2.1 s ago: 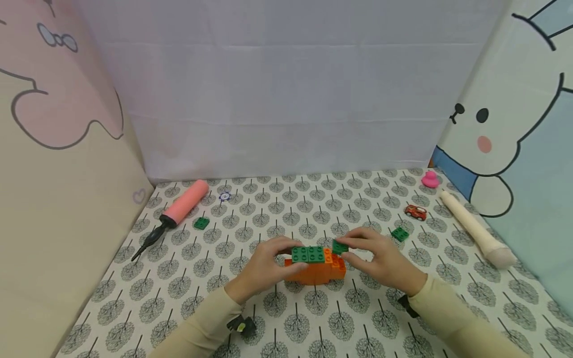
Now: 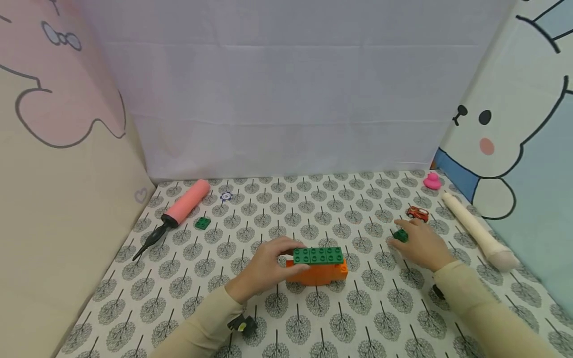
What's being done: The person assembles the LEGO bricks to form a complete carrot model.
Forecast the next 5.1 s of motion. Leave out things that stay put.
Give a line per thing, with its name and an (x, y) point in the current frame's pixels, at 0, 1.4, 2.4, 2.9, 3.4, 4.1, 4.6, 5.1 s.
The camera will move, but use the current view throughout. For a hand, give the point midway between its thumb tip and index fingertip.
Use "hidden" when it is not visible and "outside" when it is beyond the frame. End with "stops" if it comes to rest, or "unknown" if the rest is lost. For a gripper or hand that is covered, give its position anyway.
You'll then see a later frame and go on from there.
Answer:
small green LEGO brick: (401, 236) (351, 249) (343, 251) stops
small green LEGO brick: (203, 223) (203, 223) (203, 223) (203, 223) (203, 223) (205, 222) (204, 222) (244, 221)
left hand: (307, 259) (307, 259) (307, 260) (308, 259) (284, 242) (203, 221) (204, 223) (243, 221)
right hand: (389, 232) (350, 250) (337, 253) stops

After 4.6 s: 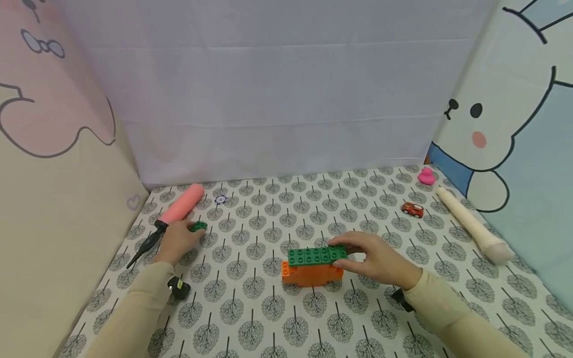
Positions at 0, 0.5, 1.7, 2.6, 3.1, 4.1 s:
small green LEGO brick: (326, 256) (326, 256) (326, 256) (326, 256) (326, 256) (323, 243)
small green LEGO brick: (338, 253) (338, 252) (338, 251) (338, 252) (338, 252) (334, 239)
small green LEGO brick: (198, 227) (237, 224) (289, 257) (288, 256) (288, 256) (286, 244)
left hand: (199, 227) (237, 224) (292, 258) (293, 258) (293, 257) (285, 266)

